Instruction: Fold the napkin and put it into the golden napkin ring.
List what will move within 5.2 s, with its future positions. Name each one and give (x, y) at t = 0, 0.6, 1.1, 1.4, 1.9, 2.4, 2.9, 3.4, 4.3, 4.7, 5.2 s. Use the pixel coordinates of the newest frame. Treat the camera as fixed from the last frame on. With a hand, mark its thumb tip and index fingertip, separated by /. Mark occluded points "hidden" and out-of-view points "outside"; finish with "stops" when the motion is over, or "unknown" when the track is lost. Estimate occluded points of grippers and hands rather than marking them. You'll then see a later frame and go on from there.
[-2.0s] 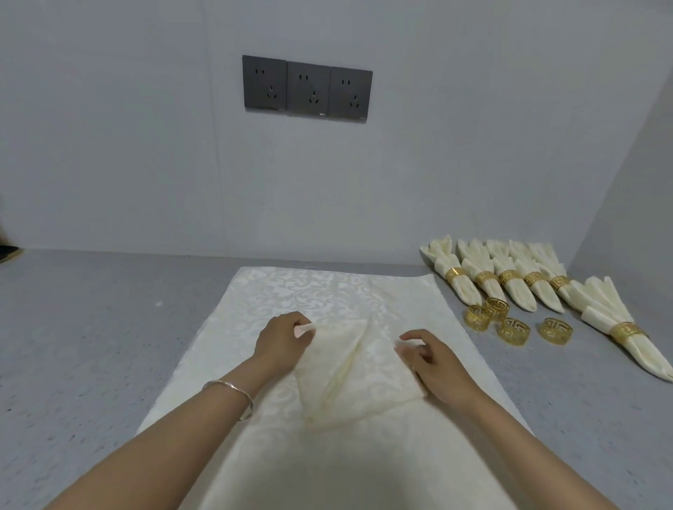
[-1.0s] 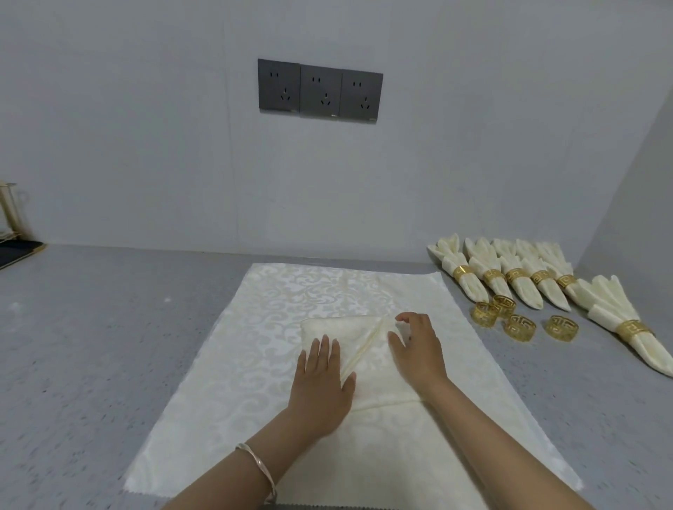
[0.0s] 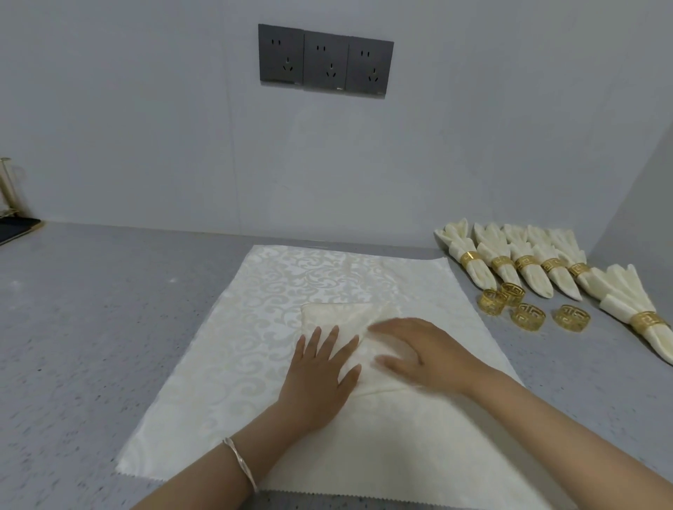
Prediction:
cream patterned cloth napkin: (357, 343) (359, 336) (357, 338) (352, 342) (370, 368) (384, 376) (386, 377) (376, 371) (384, 357) (388, 361) (377, 356)
left hand: (357, 363)/(358, 329) (362, 359)/(363, 334) (348, 355)/(353, 320) (335, 314)/(334, 297) (343, 353)/(331, 319) (375, 352)/(383, 327) (373, 354)/(382, 326) (357, 428)/(364, 358) (367, 343)/(352, 352) (377, 352)/(394, 327) (369, 349)/(389, 337)
right hand: (377, 353)/(367, 323) (395, 341)/(412, 353) (387, 341)/(403, 342) (386, 340)/(402, 339) (395, 331)/(400, 322) (399, 332)/(400, 319) (421, 400)/(406, 378) (397, 425)/(403, 397) (406, 382)/(401, 359) (405, 375)/(395, 355) (390, 398)/(388, 371)

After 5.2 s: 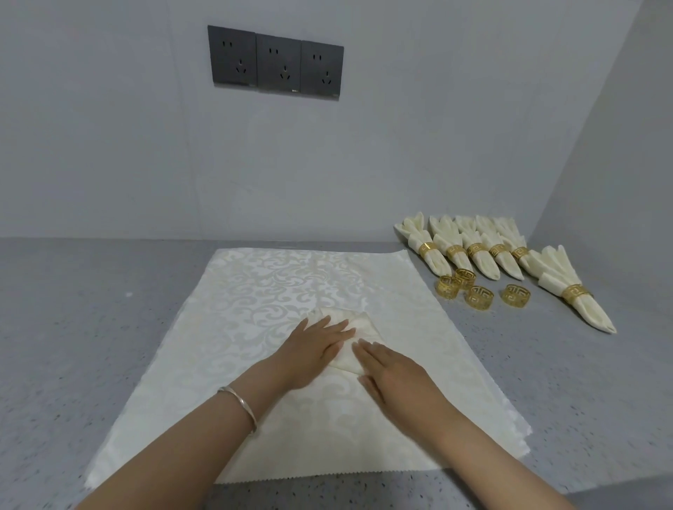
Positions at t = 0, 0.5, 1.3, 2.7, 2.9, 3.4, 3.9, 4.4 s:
cream patterned cloth napkin: (347, 345) (347, 341) (369, 357) (378, 347) (381, 351) (397, 336) (425, 307) (427, 296)
left hand: (338, 339)/(357, 326) (338, 322)/(350, 320) (364, 387)/(364, 332) (356, 323)/(347, 298) (376, 329)/(390, 316) (403, 337)/(404, 330) (430, 306)/(423, 300) (432, 294)/(426, 288)
right hand: (360, 382)/(358, 358) (372, 387)/(364, 367) (363, 351)/(375, 354) (390, 356)/(412, 344) (389, 354)/(409, 343) (421, 334)/(417, 344) (505, 305)/(519, 300) (502, 294)/(521, 285)

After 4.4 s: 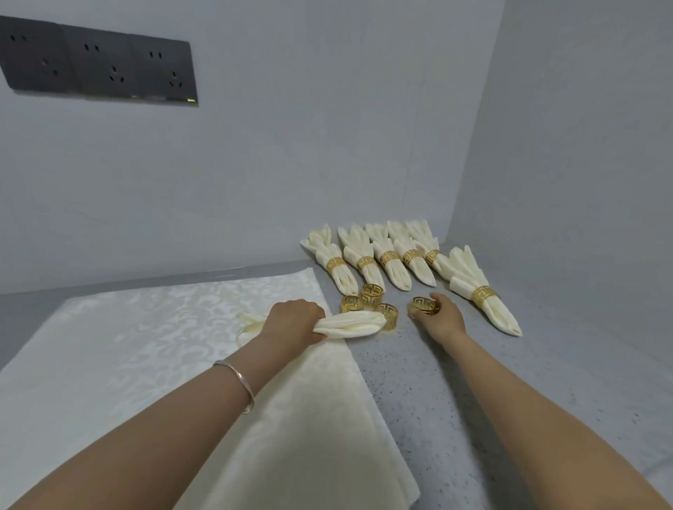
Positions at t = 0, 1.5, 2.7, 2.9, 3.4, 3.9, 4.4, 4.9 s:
cream patterned cloth napkin: (321, 326) (226, 398) (259, 379) (259, 379) (285, 354) (367, 330) (462, 298) (454, 292)
golden napkin ring: (425, 307) (260, 404) (260, 369) (262, 369) (283, 344) (369, 329) (473, 312) (463, 301)
left hand: (325, 324)/(320, 317) (263, 426)/(271, 387) (260, 344)/(229, 375) (261, 349)/(231, 375) (274, 317)/(260, 336) (347, 305)/(347, 323) (416, 304)/(400, 298) (403, 335)/(380, 301)
right hand: (410, 307)/(430, 294) (279, 414)/(284, 405) (271, 357)/(282, 360) (273, 353)/(283, 361) (289, 322)/(293, 336) (375, 304)/(372, 312) (461, 312)/(478, 303) (455, 302)/(477, 296)

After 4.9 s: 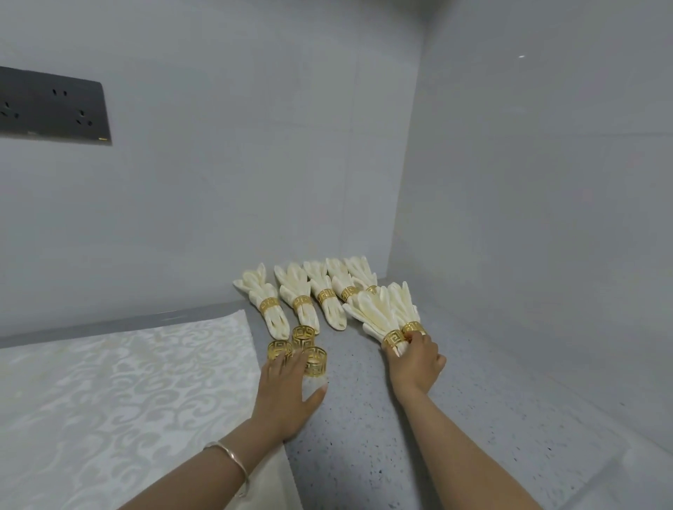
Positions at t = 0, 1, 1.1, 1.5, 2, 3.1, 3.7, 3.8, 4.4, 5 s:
cream patterned cloth napkin: (116, 426) (116, 426) (116, 426) (116, 426) (109, 458) (126, 454) (105, 465) (103, 466) (55, 486) (55, 486)
left hand: (326, 382)/(308, 345) outside outside outside outside outside outside outside outside/(16, 454) outside
right hand: (385, 341)/(407, 333) outside outside outside outside (201, 385)/(213, 379) (205, 373)/(212, 374) (205, 373)/(214, 358) (25, 495)/(36, 446) (153, 457)/(189, 410)

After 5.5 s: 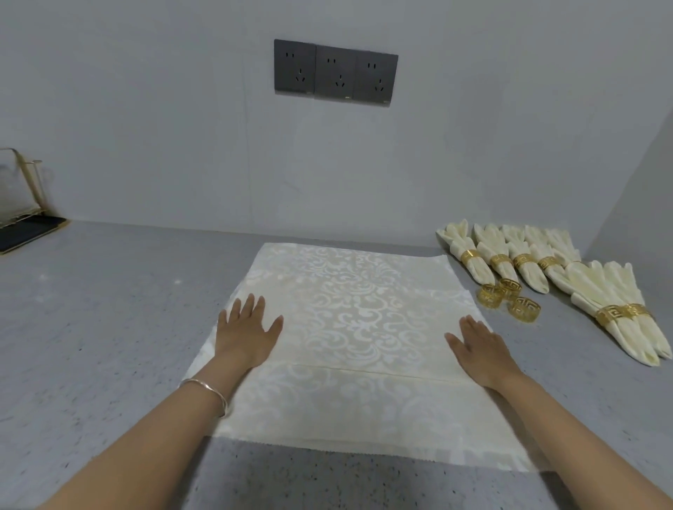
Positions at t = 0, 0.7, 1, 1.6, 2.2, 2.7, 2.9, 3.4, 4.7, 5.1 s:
cream patterned cloth napkin: (361, 328) (344, 327) (339, 327) (349, 327) (371, 330) (371, 330) (371, 330) (371, 330) (380, 337) (385, 335)
left hand: (279, 315)/(259, 293) (278, 314)/(259, 291) (279, 314)/(254, 288) (261, 296)/(260, 279) (293, 342)/(289, 314) (303, 322)/(296, 300) (305, 324)/(296, 299) (304, 323)/(296, 297) (370, 331)/(355, 303) (369, 330)/(355, 303)
right hand: (448, 334)/(461, 317) (328, 292)/(350, 279) (295, 280)/(299, 268) (329, 311)/(314, 306) (355, 355)/(340, 345) (344, 329)/(343, 346) (325, 311)/(316, 295) (325, 310)/(325, 291) (428, 301)/(446, 284) (437, 297)/(439, 300)

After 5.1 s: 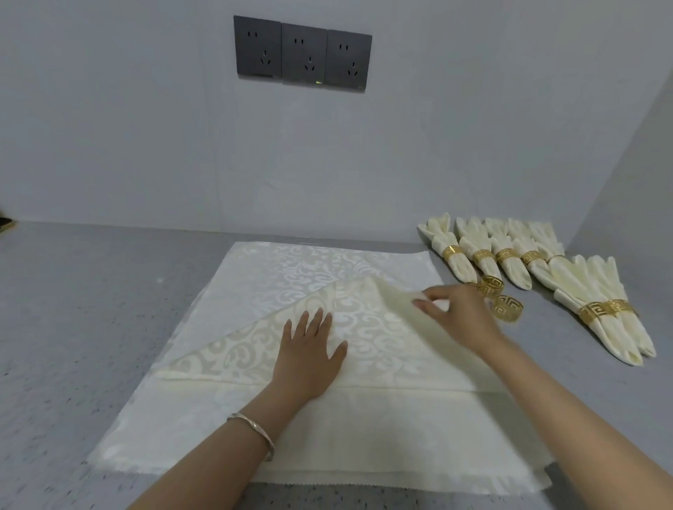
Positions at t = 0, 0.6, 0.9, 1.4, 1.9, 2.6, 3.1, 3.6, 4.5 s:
cream patterned cloth napkin: (360, 342) (335, 346) (336, 344) (336, 344) (336, 344) (330, 343) (317, 331) (308, 333) (313, 337)
left hand: (342, 337)/(328, 307) (334, 334)/(338, 309) (343, 339)/(339, 312) (346, 344)/(338, 311) (346, 341)/(335, 313) (359, 372)/(346, 372) (352, 353)/(343, 361) (352, 361)/(352, 319) (345, 360)/(347, 327)
right hand: (414, 300)/(417, 303) (344, 372)/(329, 356) (364, 333)/(353, 322) (375, 338)/(371, 314) (433, 383)/(419, 345) (452, 354)/(445, 351) (356, 281)/(361, 278) (344, 293)/(349, 287) (387, 357)/(378, 329)

